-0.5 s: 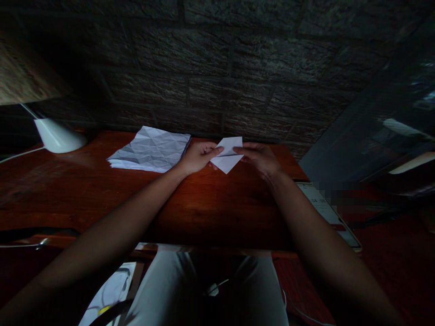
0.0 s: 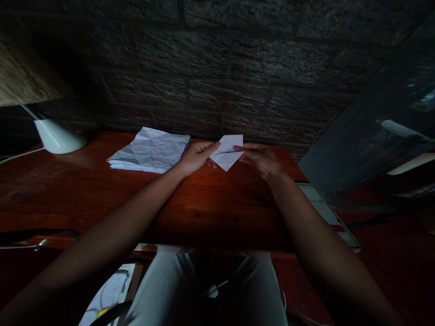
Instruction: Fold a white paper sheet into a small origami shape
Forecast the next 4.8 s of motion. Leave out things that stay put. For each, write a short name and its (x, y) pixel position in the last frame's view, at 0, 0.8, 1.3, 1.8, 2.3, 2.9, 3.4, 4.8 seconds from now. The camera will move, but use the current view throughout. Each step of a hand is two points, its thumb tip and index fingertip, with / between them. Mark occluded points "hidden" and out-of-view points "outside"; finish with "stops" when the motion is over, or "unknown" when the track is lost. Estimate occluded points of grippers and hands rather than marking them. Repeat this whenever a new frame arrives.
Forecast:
left hand: (222, 144)/(223, 153) (223, 144)/(227, 151) (223, 147)/(222, 148) (223, 150)/(222, 145) (226, 152)/(226, 147) (228, 156)/(228, 153) (229, 156)/(228, 157) (225, 150)/(225, 147)

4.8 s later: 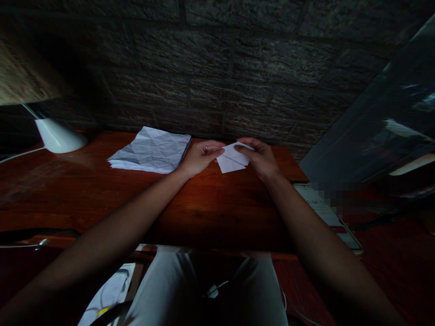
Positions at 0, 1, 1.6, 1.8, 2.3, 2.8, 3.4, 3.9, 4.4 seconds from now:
small folded white origami paper: (232, 158) (222, 160) (225, 162) (225, 163) (227, 161) (226, 164) (229, 162) (230, 157) (230, 157)
right hand: (234, 146)/(236, 141) (225, 156)/(225, 156) (227, 153)/(226, 155) (227, 153)/(226, 155) (230, 151)/(229, 152) (223, 163)/(225, 161) (225, 166)/(225, 161) (232, 151)/(231, 151) (230, 151)/(229, 150)

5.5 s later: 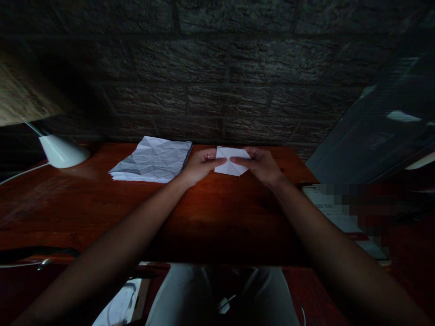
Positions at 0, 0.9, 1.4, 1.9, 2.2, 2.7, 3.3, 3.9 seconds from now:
left hand: (229, 160)/(232, 156) (227, 153)/(230, 157) (227, 154)/(228, 158) (228, 156)/(228, 158) (228, 154)/(229, 154) (229, 154)/(226, 156) (223, 148)/(221, 147) (226, 151)/(224, 152)
right hand: (229, 158)/(231, 153) (227, 159)/(231, 155) (227, 162)/(229, 156) (226, 160)/(230, 158) (230, 152)/(229, 157) (228, 153)/(228, 159) (233, 146)/(232, 153) (232, 150)/(230, 155)

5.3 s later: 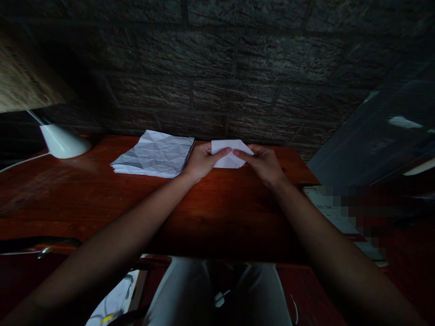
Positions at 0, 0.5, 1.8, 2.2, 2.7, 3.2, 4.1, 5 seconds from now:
small folded white origami paper: (230, 153) (228, 151) (230, 150) (231, 155) (234, 157) (234, 159) (229, 163) (230, 166)
left hand: (232, 150)/(230, 148) (229, 146)/(228, 147) (231, 153)/(229, 147) (235, 155)/(233, 151) (236, 161)/(235, 155) (232, 152)/(233, 156) (228, 148)/(229, 150) (234, 152)/(232, 156)
right hand: (233, 151)/(234, 153) (229, 157)/(229, 156) (232, 160)/(230, 139) (241, 154)/(232, 139) (242, 154)/(236, 144) (242, 154)/(236, 146) (234, 151)/(229, 149) (234, 153)/(231, 153)

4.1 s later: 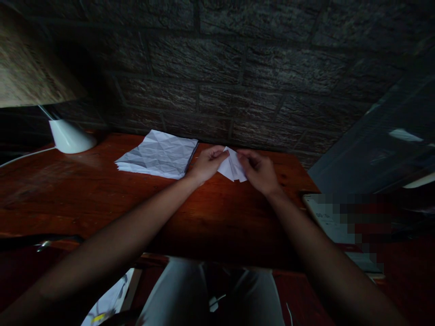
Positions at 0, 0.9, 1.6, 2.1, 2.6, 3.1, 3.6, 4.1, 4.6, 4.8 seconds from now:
small folded white origami paper: (232, 166) (233, 168) (230, 165) (230, 163) (227, 160) (229, 160) (229, 156) (230, 156) (230, 161) (231, 160)
left hand: (231, 151)/(232, 153) (237, 155)/(234, 159) (233, 149)/(230, 151) (235, 155)/(233, 155) (232, 146)/(229, 153) (234, 159)/(232, 155) (230, 150)/(230, 152) (231, 150)/(230, 153) (229, 144)/(225, 147) (229, 143)/(225, 148)
right hand: (238, 154)/(232, 152) (237, 156)/(234, 156) (235, 156)/(232, 158) (237, 153)/(235, 156) (231, 158)/(232, 166) (229, 162)/(232, 174) (230, 161)/(228, 164) (227, 163)/(227, 163) (227, 167)/(229, 166) (227, 167)/(229, 167)

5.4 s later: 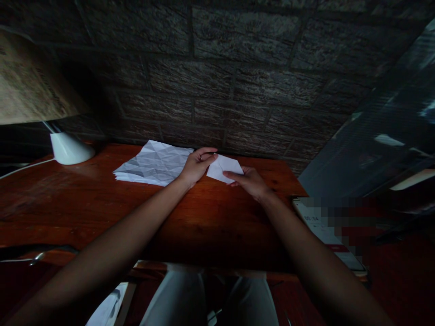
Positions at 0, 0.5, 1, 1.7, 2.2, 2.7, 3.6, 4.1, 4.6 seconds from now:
small folded white origami paper: (225, 168) (232, 165) (233, 164) (229, 154) (227, 155) (224, 153) (224, 156) stops
left hand: (219, 154)/(218, 151) (226, 167)/(225, 162) (228, 172)/(228, 164) (226, 164)/(227, 163) (228, 167)/(224, 165) (225, 161)/(222, 162) (230, 170)/(227, 169) (229, 173)/(225, 177) (228, 161)/(226, 169)
right hand: (222, 174)/(223, 172) (232, 160)/(235, 159) (233, 160)/(237, 154) (227, 168)/(230, 163) (227, 166)/(232, 162) (224, 171)/(226, 165) (227, 164)/(226, 166) (224, 167)/(227, 170) (227, 164)/(229, 164)

